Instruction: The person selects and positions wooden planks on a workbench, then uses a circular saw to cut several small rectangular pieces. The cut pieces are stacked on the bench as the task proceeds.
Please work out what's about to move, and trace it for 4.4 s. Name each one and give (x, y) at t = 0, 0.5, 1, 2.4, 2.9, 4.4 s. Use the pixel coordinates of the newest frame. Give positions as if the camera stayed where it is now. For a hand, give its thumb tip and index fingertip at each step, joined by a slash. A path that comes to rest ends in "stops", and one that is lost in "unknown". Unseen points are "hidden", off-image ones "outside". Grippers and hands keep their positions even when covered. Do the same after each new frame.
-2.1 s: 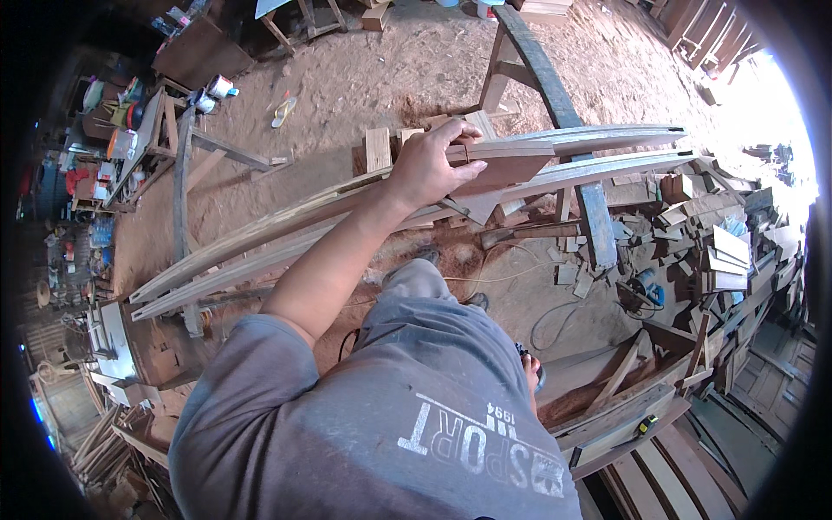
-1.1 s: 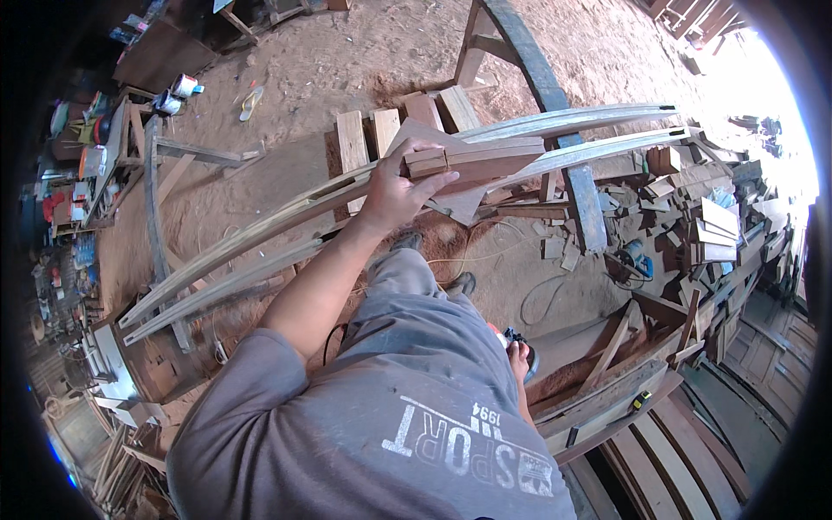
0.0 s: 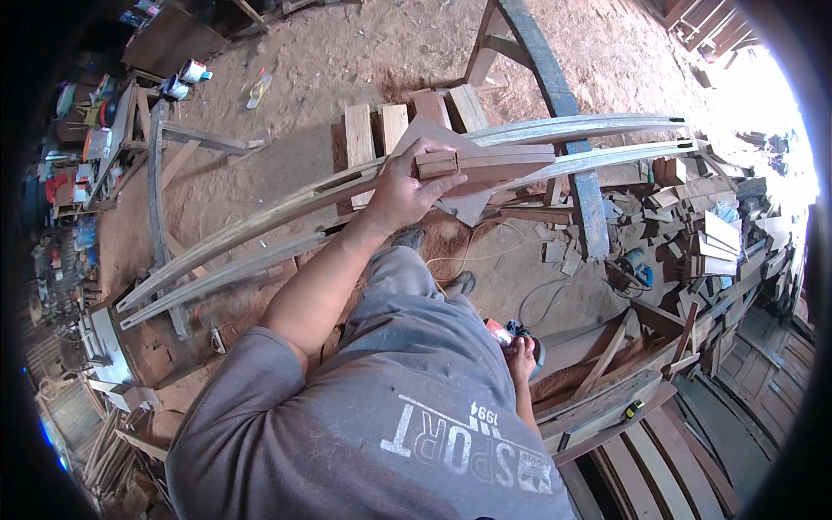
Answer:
red circular saw: (516, 342) (577, 323) (511, 235) (495, 197) (492, 186) (490, 173)
rectangular brown wood piece: (485, 164) (488, 167) (454, 176) (455, 184) (455, 181) (458, 172)
left hand: (463, 180)/(448, 153) (465, 182)/(454, 157) (465, 194)/(462, 169) (467, 190)/(464, 173) (468, 189)/(462, 177) (468, 191)/(451, 186)
right hand: (521, 338)/(516, 338) (617, 371)/(615, 332) (526, 286)/(553, 266) (526, 227)/(541, 222) (524, 207)/(538, 222) (521, 185)/(536, 208)

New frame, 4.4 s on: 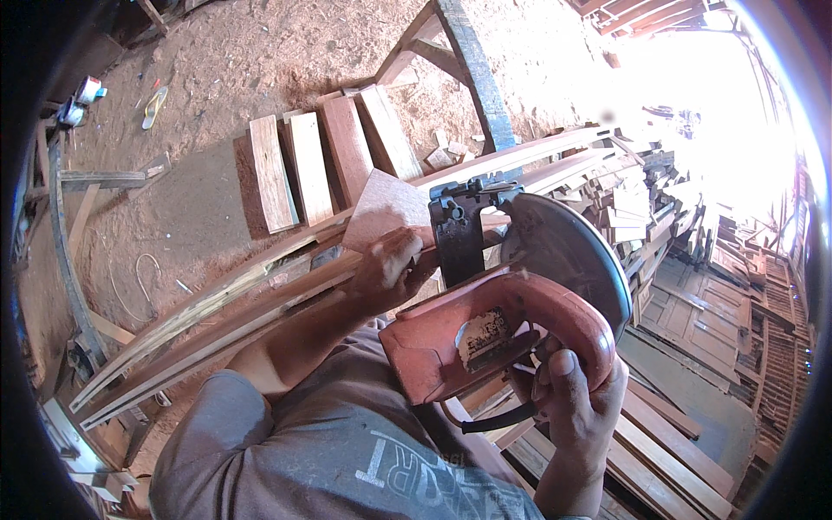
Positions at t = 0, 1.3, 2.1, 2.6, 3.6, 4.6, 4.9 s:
red circular saw: (515, 304) (510, 266) (566, 344) (514, 352) (502, 332) (500, 343) (500, 343)
rectangular brown wood piece: (428, 239) (487, 202) (454, 214) (429, 230) (398, 220) (401, 234) (401, 228)
left hand: (441, 259)/(422, 254) (462, 279)/(473, 256) (433, 228)/(423, 206) (412, 221)/(400, 196) (379, 225)/(331, 248) (364, 269)/(401, 253) (365, 269)/(401, 254)
right hand: (560, 344)/(547, 327) (557, 298)/(542, 270) (615, 382)/(596, 354) (531, 353)/(522, 355) (503, 332)/(506, 327) (500, 339)/(503, 336) (499, 339)/(501, 336)

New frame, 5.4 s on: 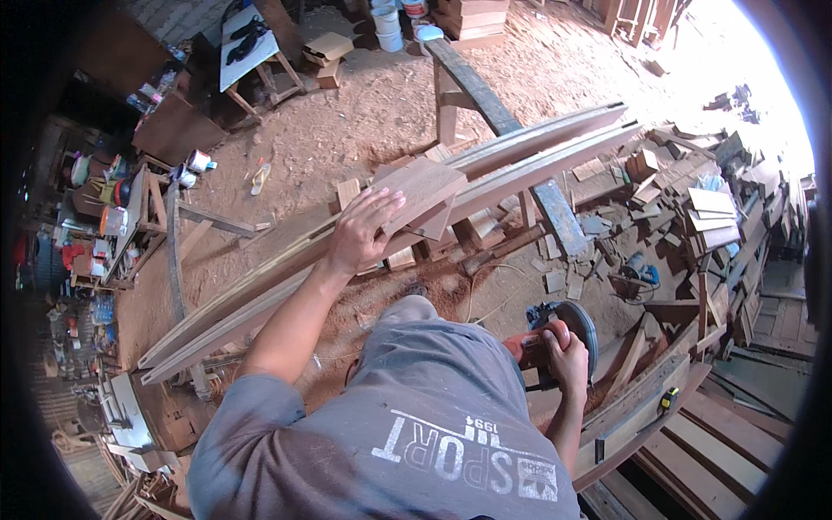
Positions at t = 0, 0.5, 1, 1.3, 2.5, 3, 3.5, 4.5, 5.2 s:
red circular saw: (553, 342) (552, 342) (554, 339) (553, 335) (550, 339) (551, 331) (546, 322) (543, 335) (532, 320)
rectangular brown wood piece: (416, 195) (400, 176) (398, 185) (392, 181) (347, 197) (275, 242) (249, 295) (238, 298) (238, 298)
rectangular brown wood piece: (433, 221) (433, 221) (433, 221) (433, 221) (433, 221) (433, 221) (433, 221) (373, 185) (313, 231)
left hand: (389, 223)/(402, 198) (377, 182)/(376, 178) (379, 187)/(380, 181) (370, 185)/(372, 174) (314, 216)/(322, 212) (243, 255)/(256, 251) (223, 287)/(220, 300) (373, 165)/(371, 155) (321, 194)/(312, 198)
right hand: (549, 333)/(558, 336) (551, 334)/(558, 335) (551, 331)/(555, 331) (547, 329)/(550, 327) (551, 330)/(556, 330) (544, 326)/(552, 325) (538, 320)/(544, 317) (535, 331)/(544, 331) (520, 318)/(527, 319)

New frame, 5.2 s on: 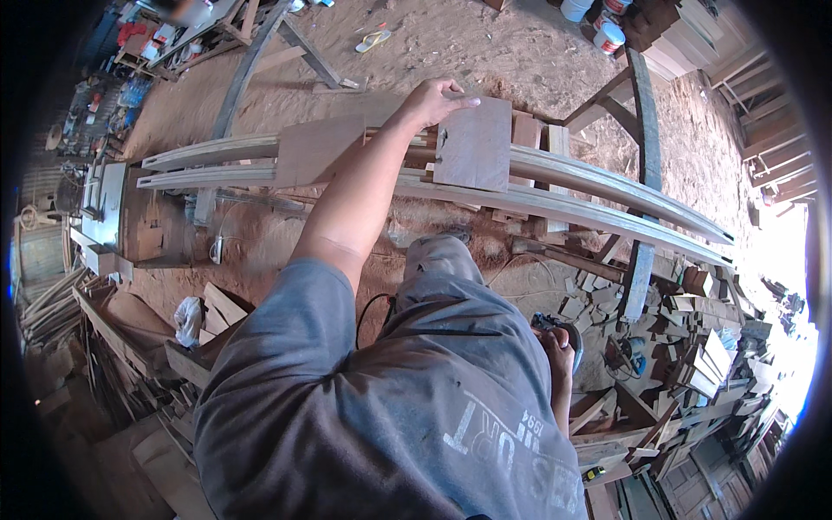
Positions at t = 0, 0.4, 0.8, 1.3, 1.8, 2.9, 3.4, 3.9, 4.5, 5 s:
red circular saw: (556, 339) (555, 336) (553, 340) (552, 347) (555, 347) (552, 346) (548, 344) (553, 358) (534, 355) (531, 353)
rectangular brown wood piece: (473, 144) (469, 144) (468, 137) (467, 138) (465, 139) (467, 139) (461, 139) (463, 138) (457, 139) (449, 136)
left hand: (479, 106)/(458, 100) (481, 114)/(443, 93) (482, 111)/(449, 92) (479, 112)/(444, 91) (478, 112)/(445, 94) (479, 113)/(445, 91) (459, 102)/(441, 99) (456, 98)/(441, 98) (449, 94)/(440, 94) (427, 71)/(414, 64)
right hand: (551, 332)/(551, 335) (545, 329)/(548, 334) (543, 332)/(546, 336) (541, 340)/(543, 345) (540, 338)/(541, 341) (542, 338)/(543, 345) (542, 336)/(542, 340) (539, 343)/(539, 343) (532, 345)/(529, 350) (531, 345)/(528, 350)

